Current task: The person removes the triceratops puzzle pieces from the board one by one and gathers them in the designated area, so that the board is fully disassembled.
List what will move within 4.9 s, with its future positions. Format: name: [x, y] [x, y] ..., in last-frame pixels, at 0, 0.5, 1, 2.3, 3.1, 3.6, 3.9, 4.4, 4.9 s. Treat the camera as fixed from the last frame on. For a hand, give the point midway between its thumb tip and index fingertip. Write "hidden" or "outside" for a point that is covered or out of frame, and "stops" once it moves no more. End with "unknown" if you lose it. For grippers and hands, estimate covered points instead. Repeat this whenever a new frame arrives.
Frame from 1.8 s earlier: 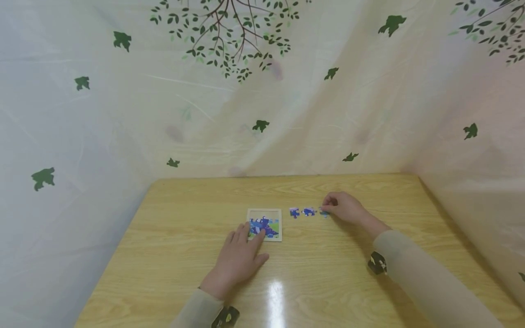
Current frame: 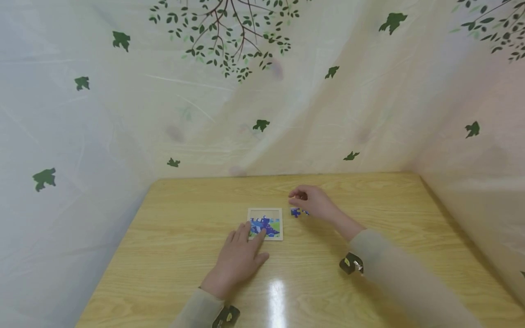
light blue puzzle piece: [255, 223] [255, 223] [255, 223] [257, 226] [258, 219] [260, 211] [270, 207] [286, 207] [296, 213]
right hand: [290, 199] [266, 207] [258, 218] [260, 224] [263, 218] [265, 210] [274, 206] [290, 204] [299, 210]

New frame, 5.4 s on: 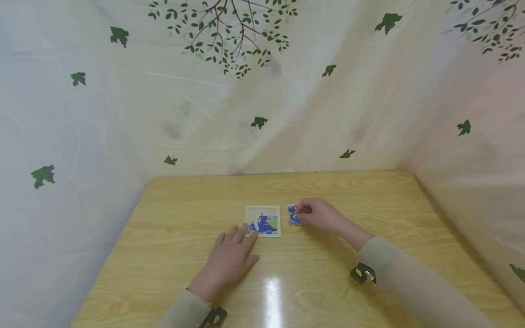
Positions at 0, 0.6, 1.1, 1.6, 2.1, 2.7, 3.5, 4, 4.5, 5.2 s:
right hand: [298, 217] [297, 218] [298, 219] [298, 219] [298, 220] [295, 211] [268, 211] [263, 215] stops

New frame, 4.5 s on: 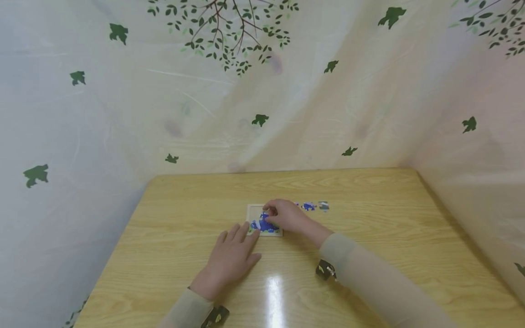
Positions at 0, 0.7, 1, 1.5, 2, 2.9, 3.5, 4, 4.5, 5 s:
dark blue puzzle piece: [264, 218] [264, 218] [265, 218] [265, 218] [265, 218] [266, 217] [265, 215] [280, 211] [302, 210] [312, 218]
right hand: [265, 216] [265, 217] [266, 217] [266, 217] [266, 216] [267, 214] [268, 210] [282, 205] [304, 202] [312, 211]

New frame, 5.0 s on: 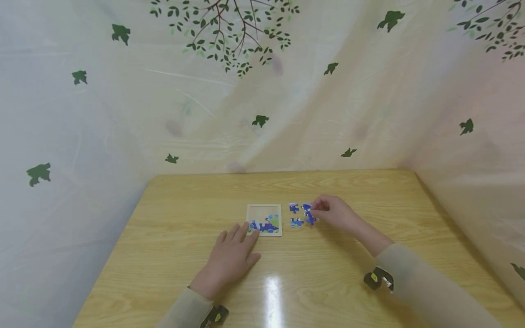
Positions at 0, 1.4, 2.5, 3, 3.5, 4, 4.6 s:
right hand: [311, 212] [313, 218] [313, 218] [305, 210] [288, 211] [276, 216] [272, 217]

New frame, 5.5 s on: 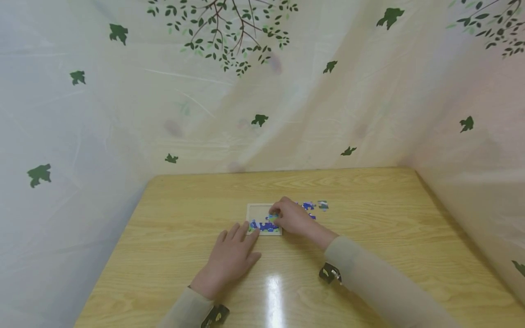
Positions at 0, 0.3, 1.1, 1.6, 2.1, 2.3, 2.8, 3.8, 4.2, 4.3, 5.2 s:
green and pale blue puzzle piece: [272, 218] [272, 218] [273, 217] [272, 218] [276, 212] [287, 211] [313, 211] [328, 219] stops
right hand: [273, 218] [273, 218] [272, 218] [273, 216] [279, 210] [290, 208] [315, 206] [332, 215] stops

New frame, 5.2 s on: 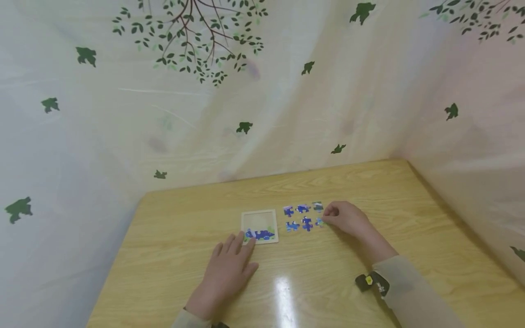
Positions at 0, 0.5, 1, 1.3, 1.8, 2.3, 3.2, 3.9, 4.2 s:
right hand: [324, 218] [324, 218] [324, 218] [324, 218] [321, 214] [290, 212] [251, 227] [252, 232] [252, 233]

